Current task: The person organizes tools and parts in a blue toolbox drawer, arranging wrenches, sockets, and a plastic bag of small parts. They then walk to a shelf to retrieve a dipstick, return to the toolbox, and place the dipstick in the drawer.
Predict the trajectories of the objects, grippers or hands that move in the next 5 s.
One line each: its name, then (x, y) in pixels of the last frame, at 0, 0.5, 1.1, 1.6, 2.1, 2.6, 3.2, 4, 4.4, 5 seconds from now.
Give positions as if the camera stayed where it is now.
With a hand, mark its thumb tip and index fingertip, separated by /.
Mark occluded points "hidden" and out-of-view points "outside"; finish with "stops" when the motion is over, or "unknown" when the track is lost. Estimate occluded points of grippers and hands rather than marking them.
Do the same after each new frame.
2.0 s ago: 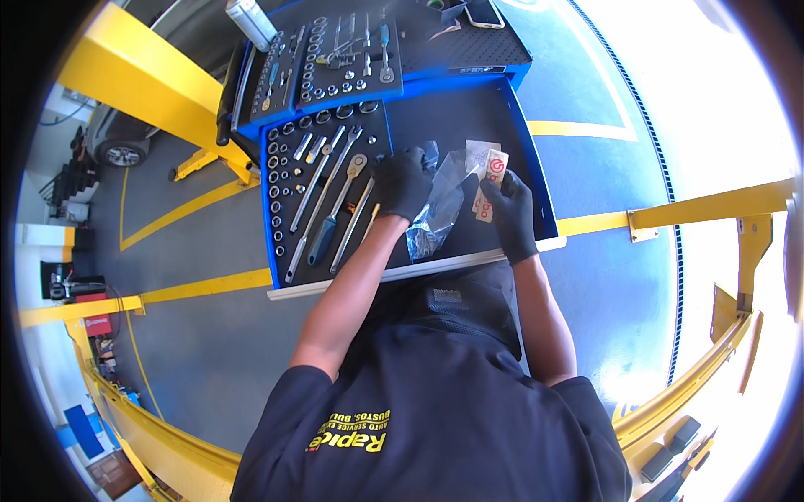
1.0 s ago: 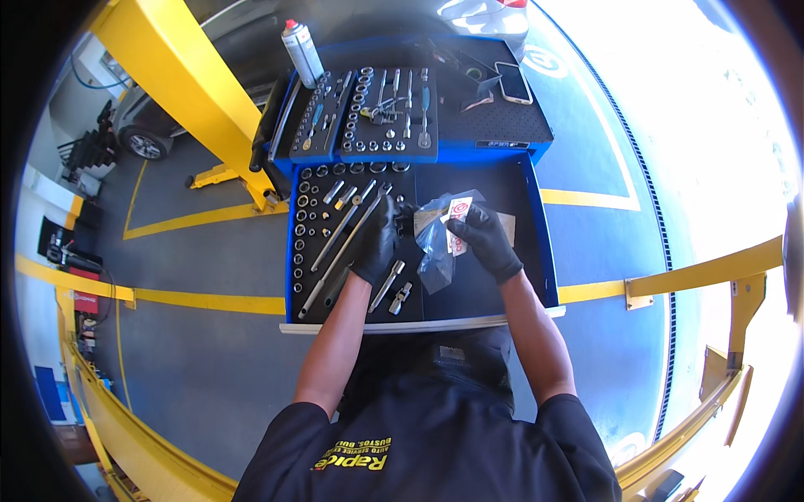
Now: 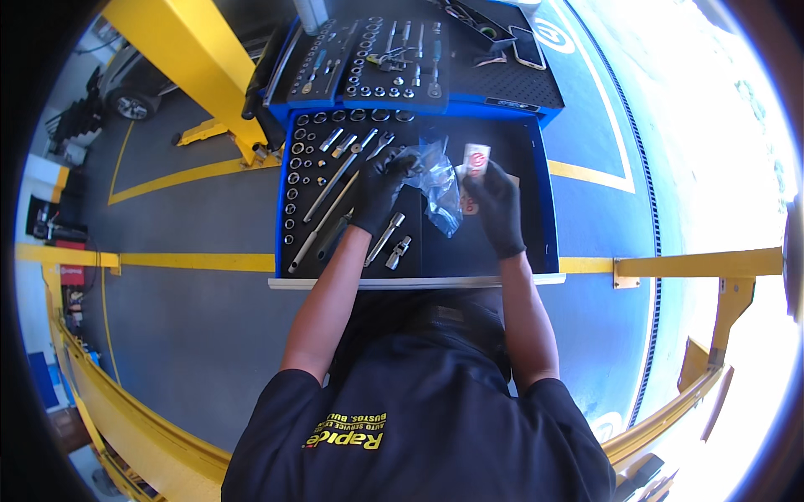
clear plastic parts bag: (433, 173) (419, 162) (349, 178) (329, 191) (345, 158) (369, 182) (430, 158) (426, 175) (427, 171) (427, 189)
red and white Brembo stickers: (474, 173) (482, 143) (473, 160) (486, 152) (486, 152) (446, 176) (456, 166) (430, 193) (423, 193) (446, 173)
left hand: (412, 160)/(415, 159) (382, 144)/(386, 141) (301, 157)/(272, 143) (399, 228)/(399, 213) (355, 179)/(343, 165) (351, 206)/(336, 209) (408, 137)/(407, 121) (408, 155)/(413, 145) (398, 150)/(399, 139) (417, 155)/(418, 152)
right hand: (465, 178)/(465, 165) (474, 145)/(469, 144) (473, 152)/(464, 151) (485, 146)/(477, 145) (485, 148)/(477, 148) (441, 186)/(433, 177) (449, 172)/(446, 165) (427, 202)/(426, 196) (423, 202)/(423, 195) (440, 180)/(437, 173)

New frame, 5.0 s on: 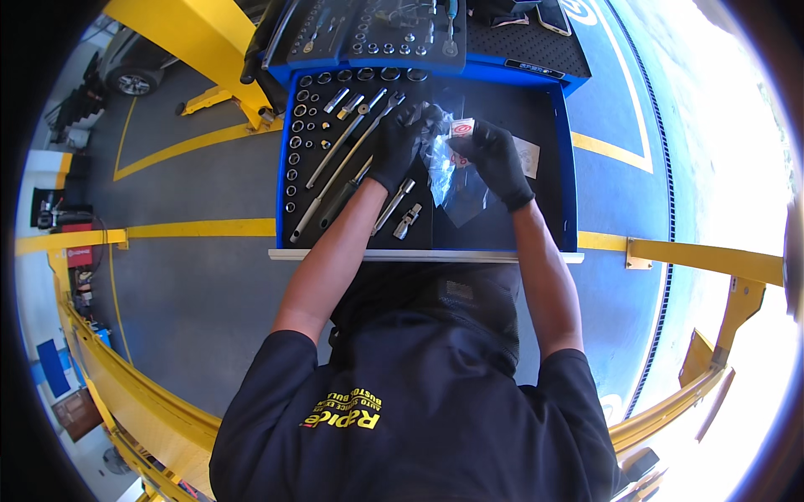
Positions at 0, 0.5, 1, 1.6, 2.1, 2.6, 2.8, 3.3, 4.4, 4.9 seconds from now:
clear plastic parts bag: (440, 153) (448, 151) (449, 148) (453, 158) (457, 157) (455, 160) (458, 161) (455, 178) (451, 171) (451, 164)
red and white Brembo stickers: (461, 137) (465, 133) (506, 116) (480, 90) (473, 90) (470, 95) (461, 100) (463, 104) (445, 101) (460, 107)
left hand: (431, 117)/(431, 114) (430, 116)/(434, 113) (438, 118)/(440, 113) (454, 131)/(443, 123) (436, 120)/(437, 114) (440, 128)/(438, 116) (444, 125)/(443, 115) (425, 111)/(432, 113) (434, 121)/(438, 113) (409, 108)/(419, 108)
right hand: (454, 145)/(452, 137) (457, 141)/(453, 135) (499, 116)/(497, 110) (479, 87)/(474, 84) (468, 90)/(470, 80) (462, 93)/(463, 85) (452, 102)/(455, 92) (454, 106)/(453, 97) (439, 110)/(446, 94) (449, 113)/(447, 107)

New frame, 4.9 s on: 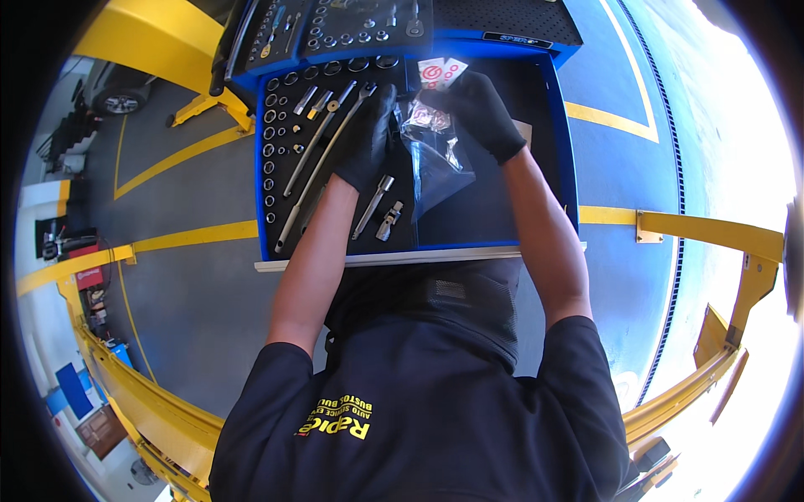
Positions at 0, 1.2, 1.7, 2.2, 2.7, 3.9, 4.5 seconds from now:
clear plastic parts bag: (435, 153) (438, 167) (439, 170) (439, 163) (433, 162) (440, 157) (442, 160)
red and white Brembo stickers: (436, 90) (432, 102) (435, 100) (440, 99) (439, 97) (451, 93) (436, 109)
left hand: (384, 97)/(396, 95) (405, 107)/(403, 90) (397, 96)/(401, 83) (409, 118)/(412, 99) (404, 103)/(414, 99) (409, 101)/(415, 96) (413, 105)/(418, 98)
right hand: (423, 99)/(423, 92) (426, 111)/(422, 98) (429, 111)/(428, 98) (435, 100)/(431, 94) (437, 105)/(434, 105) (445, 98)/(445, 93) (439, 107)/(434, 91)

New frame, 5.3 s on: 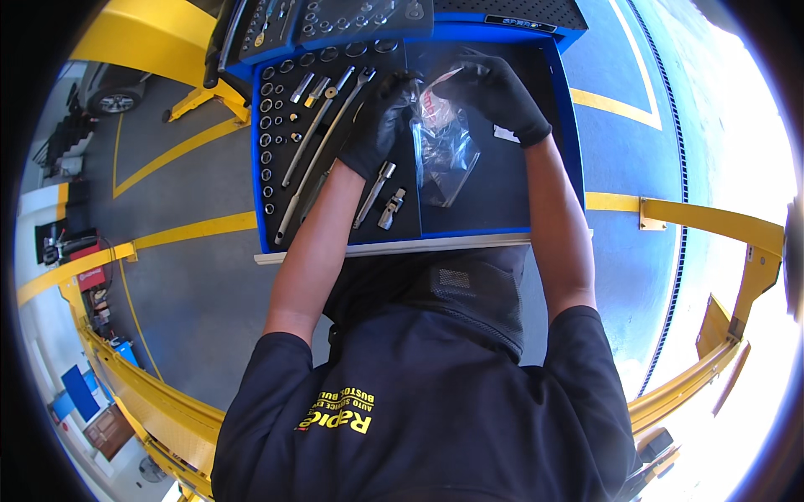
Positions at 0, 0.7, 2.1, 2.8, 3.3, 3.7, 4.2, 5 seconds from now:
clear plastic parts bag: (445, 144) (446, 142) (457, 127) (453, 119) (448, 133) (446, 133) (441, 138) (441, 140)
red and white Brembo stickers: (437, 100) (443, 96) (456, 119) (451, 128) (444, 136) (442, 136) (437, 139) (432, 131)
small white paper leaflet: (505, 132) (505, 132) (505, 132) (489, 47) (477, 82) (477, 85) (457, 90) (433, 80)
left hand: (408, 86)/(415, 78) (411, 88)/(418, 81) (424, 125)/(438, 101) (432, 107)/(445, 97) (426, 121)/(435, 98) (430, 109)/(436, 93) (425, 97)/(429, 86) (412, 82)/(409, 62)
right hand: (439, 90)/(434, 73) (443, 99)/(437, 78) (505, 79)/(504, 65) (504, 50)/(502, 38) (482, 73)/(475, 56) (484, 75)/(475, 60) (458, 82)/(456, 62) (462, 94)/(459, 94)

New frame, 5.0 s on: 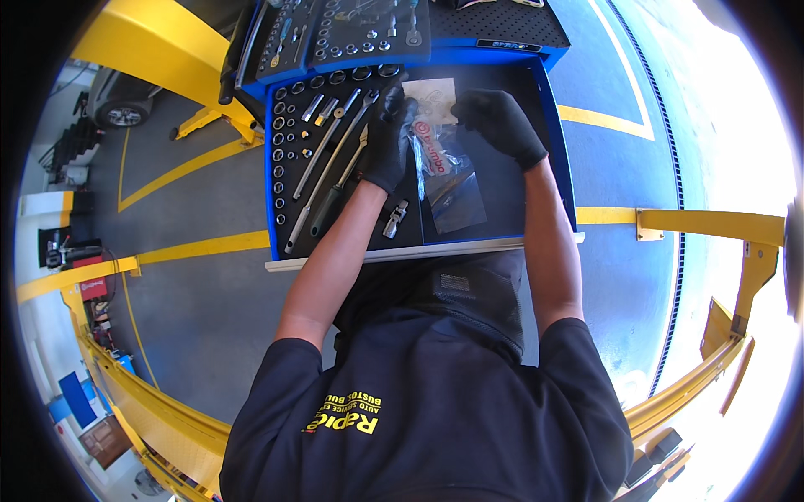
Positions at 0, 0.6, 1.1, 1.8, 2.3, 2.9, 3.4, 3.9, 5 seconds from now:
clear plastic parts bag: (440, 157) (437, 162) (433, 155) (462, 143) (419, 55) (339, 9) (319, 30) stops
clear empty plastic bag: (457, 208) (457, 208) (457, 208) (457, 208) (457, 208) (437, 145) (448, 89) outside hidden
red and white Brembo stickers: (431, 148) (429, 174) (427, 171) (466, 156) (416, 97) (370, 4) stops
small white paper leaflet: (431, 100) (434, 135) (426, 120) (448, 120) (412, 25) (316, 16) (320, 25) stops
left hand: (412, 102)/(409, 85) (419, 112)/(424, 106) (404, 101)/(411, 99) (426, 113)/(425, 111) (402, 9)/(393, 1) (263, 23)/(265, 35) (274, 141)/(268, 136) (296, 173)/(288, 164) (269, 176)/(267, 168)
right hand: (457, 113)/(455, 113) (453, 98)/(460, 104) (447, 117)/(447, 114) (453, 92)/(453, 95) (491, 76)/(491, 71) (433, 131)/(436, 100) (476, 84)/(476, 71) outside (422, 180)/(423, 181)

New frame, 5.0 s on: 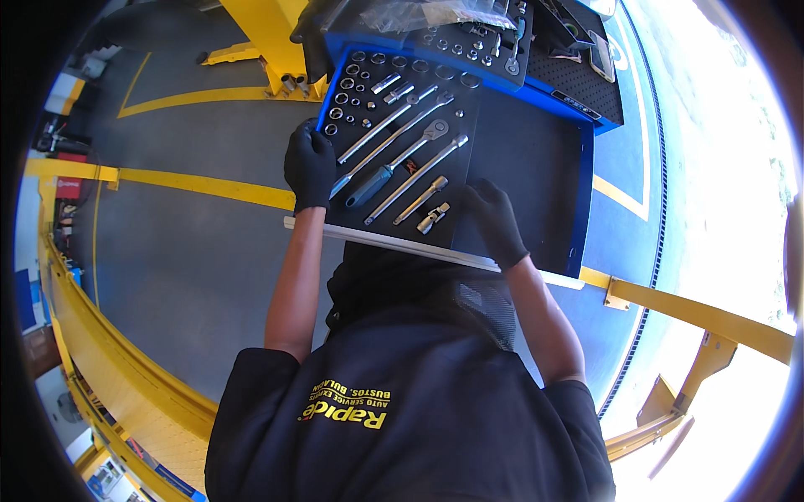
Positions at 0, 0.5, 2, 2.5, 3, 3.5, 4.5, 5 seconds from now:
black foam tray of large ratchet and sockets: (396, 144) (399, 142) (395, 185) (418, 208) (413, 212) (426, 147) (467, 37) (467, 37)
left hand: (316, 130)/(315, 121) (327, 126)/(322, 121) (317, 163)/(343, 168) (348, 186)/(369, 184) (341, 178)/(352, 183) (288, 86)/(316, 84) (302, 31)/(306, 31) (345, 177)/(344, 155)
right hand: (464, 191)/(461, 192) (452, 202)/(448, 184) (490, 218)/(467, 212) (490, 241)/(498, 258) (493, 192)/(493, 178) (562, 120)/(562, 81) (594, 173)/(597, 164) (550, 221)/(564, 201)

